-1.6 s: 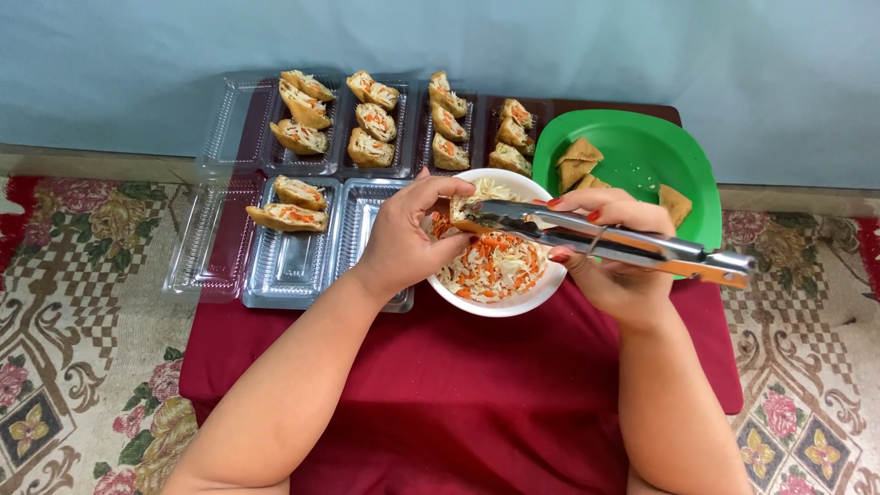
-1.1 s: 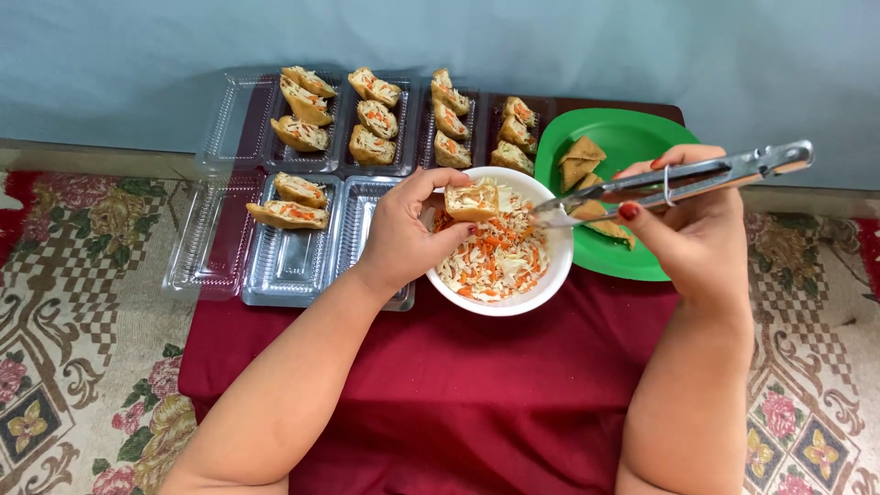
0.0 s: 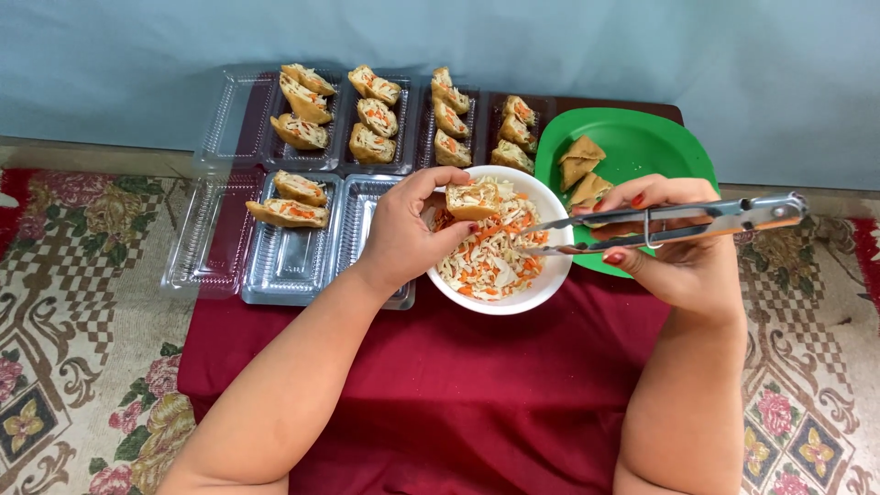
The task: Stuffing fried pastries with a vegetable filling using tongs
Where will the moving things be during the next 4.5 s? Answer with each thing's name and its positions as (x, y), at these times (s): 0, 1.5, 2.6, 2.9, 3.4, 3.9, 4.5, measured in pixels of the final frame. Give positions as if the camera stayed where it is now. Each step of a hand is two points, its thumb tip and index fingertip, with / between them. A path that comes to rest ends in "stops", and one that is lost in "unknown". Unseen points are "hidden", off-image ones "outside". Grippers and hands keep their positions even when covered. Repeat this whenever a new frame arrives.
metal tongs: (663, 226) (681, 205) (646, 193) (676, 196) (670, 212) (665, 197) (643, 198)
right hand: (609, 259)/(646, 202) (629, 221)/(697, 184) (603, 216)/(662, 175) (621, 210)/(691, 177) (611, 225)/(683, 191) (616, 214)/(681, 177) (604, 202)/(656, 176)

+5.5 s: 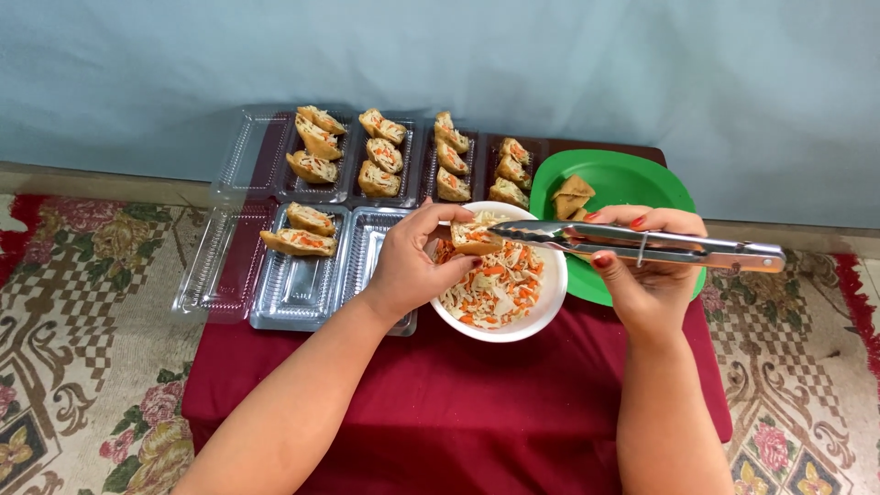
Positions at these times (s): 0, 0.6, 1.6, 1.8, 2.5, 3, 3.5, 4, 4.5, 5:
metal tongs: (635, 243) (631, 245) (637, 242) (620, 245) (645, 260) (606, 269) (666, 254) (642, 262) (637, 260) (625, 266)
right hand: (598, 252)/(646, 228) (596, 251)/(637, 231) (597, 251)/(642, 224) (583, 255)/(625, 226) (608, 286)/(624, 253) (567, 286)/(587, 260) (618, 270)/(670, 235) (591, 275)/(647, 242) (590, 275)/(644, 237) (576, 271)/(624, 247)

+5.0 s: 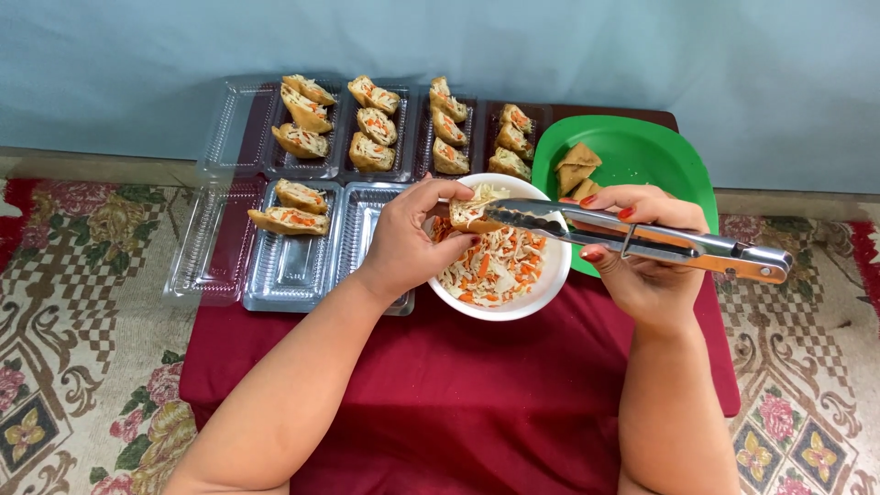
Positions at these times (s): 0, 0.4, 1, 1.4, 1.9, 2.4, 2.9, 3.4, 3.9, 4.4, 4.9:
metal tongs: (633, 238) (613, 247) (660, 228) (619, 238) (664, 226) (621, 239) (655, 245) (620, 249) (634, 241) (644, 224) (601, 241)
left hand: (478, 239)/(471, 197) (479, 240)/(475, 198) (476, 240)/(466, 201) (473, 241)/(467, 202) (476, 239)/(466, 196) (464, 237)/(461, 192) (461, 238)/(460, 192) (472, 237)/(465, 196) (475, 242)/(463, 200) (476, 241)/(463, 199) (467, 247)/(451, 205)
right hand: (580, 245)/(631, 218) (550, 252)/(604, 229) (612, 236)/(668, 208) (567, 244)/(614, 220) (612, 238)/(666, 210) (586, 260)/(600, 228) (610, 265)/(632, 241) (568, 252)/(621, 227) (594, 246)/(641, 223) (622, 238)/(659, 207) (565, 257)/(597, 224)

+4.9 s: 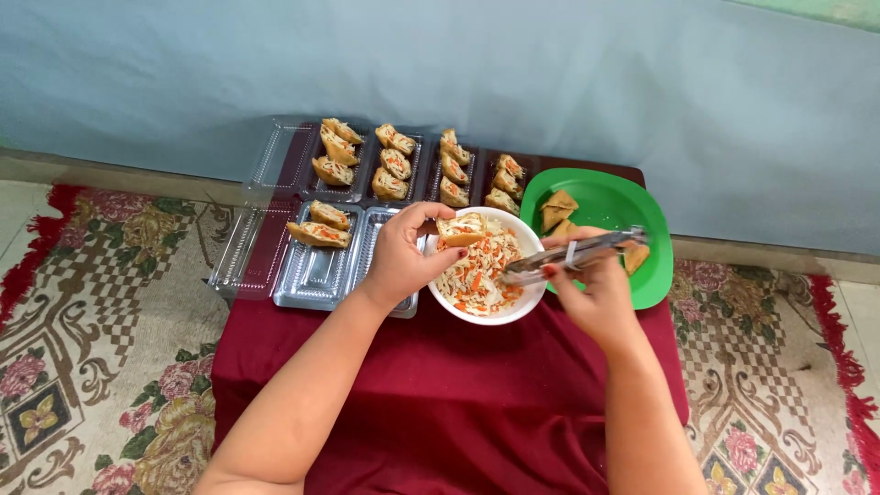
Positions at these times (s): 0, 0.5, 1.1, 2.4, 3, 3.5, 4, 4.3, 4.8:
metal tongs: (573, 254) (580, 251) (578, 228) (517, 185) (551, 167) (564, 184) (515, 201) (537, 192) (510, 210)
fried pastry pocket: (462, 231) (460, 242) (470, 224) (460, 229) (459, 231) (450, 226) (453, 227) (450, 221) (447, 218)
left hand: (462, 254)/(451, 217) (465, 259)/(461, 236) (471, 241)/(470, 217) (464, 252)/(457, 206) (452, 249)/(456, 217) (448, 241)/(452, 208) (455, 234)/(454, 218) (456, 237)/(450, 207) (451, 239)/(444, 200)
right hand: (544, 267)/(571, 240) (541, 267)/(565, 238) (542, 244)/(564, 213) (495, 213)/(490, 194) (526, 210)/(515, 177) (554, 227)/(531, 204) (510, 230)/(494, 204) (521, 221)/(503, 202) (521, 245)/(491, 219)

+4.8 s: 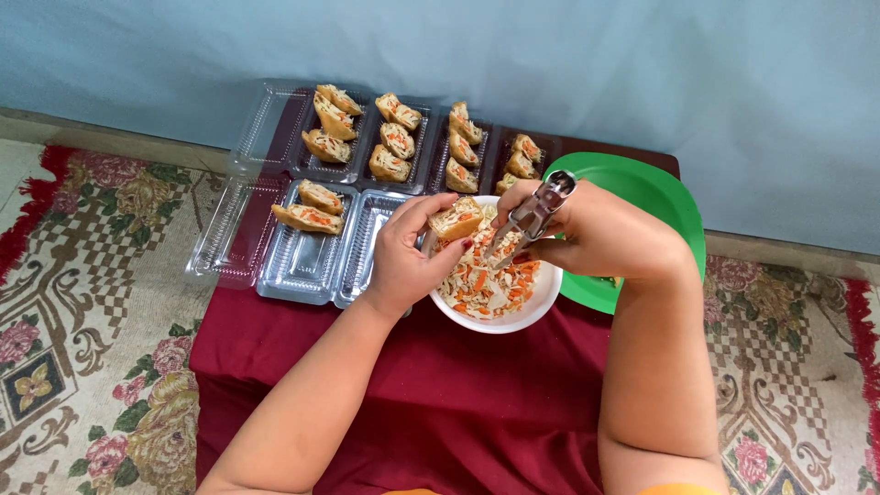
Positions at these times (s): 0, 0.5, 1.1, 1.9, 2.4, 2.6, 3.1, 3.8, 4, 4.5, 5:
metal tongs: (531, 217) (642, 176) (577, 182) (574, 188) (579, 183) (602, 176) (639, 173) (574, 214) (550, 215) (548, 208) (631, 189)
left hand: (460, 244)/(453, 200) (465, 249)/(456, 207) (463, 248)/(453, 206) (468, 248)/(457, 211) (464, 248)/(465, 222) (466, 249)/(463, 225) (466, 249)/(468, 209) (464, 248)/(465, 225) (464, 249)/(466, 226) (469, 243)/(451, 216) (466, 250)/(453, 215)
right hand: (541, 259)/(507, 229) (586, 219)/(612, 171) (545, 226)/(545, 170) (534, 227)/(536, 175) (537, 224)/(543, 170) (558, 220)/(568, 160) (585, 216)/(606, 156) (564, 262)/(543, 215) (547, 262)/(529, 222) (527, 243)/(527, 219) (574, 228)/(609, 182)

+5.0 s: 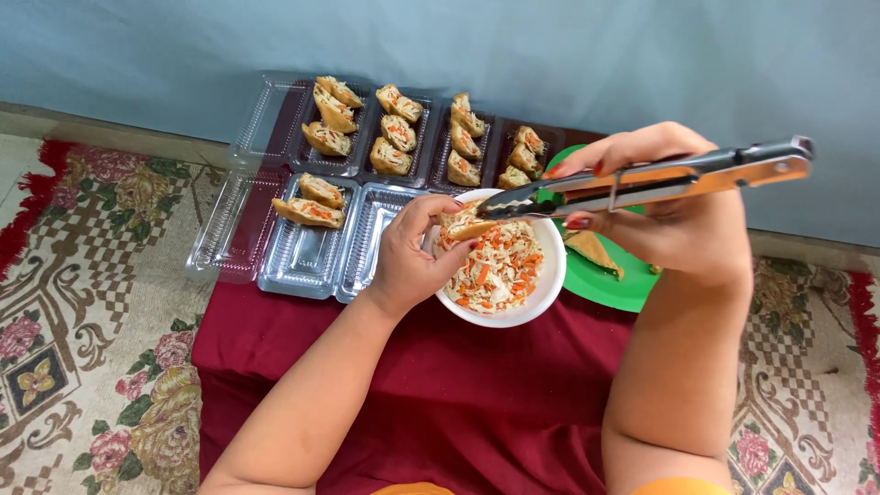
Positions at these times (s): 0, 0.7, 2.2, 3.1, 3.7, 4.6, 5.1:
metal tongs: (635, 183) (657, 180) (570, 198) (616, 187) (603, 213) (576, 232) (577, 227)
right hand: (577, 223)/(613, 176) (594, 226)/(633, 167) (554, 245)/(543, 195) (581, 224)/(581, 183) (550, 227)/(565, 203) (538, 254)/(534, 222) (549, 240)/(539, 209)

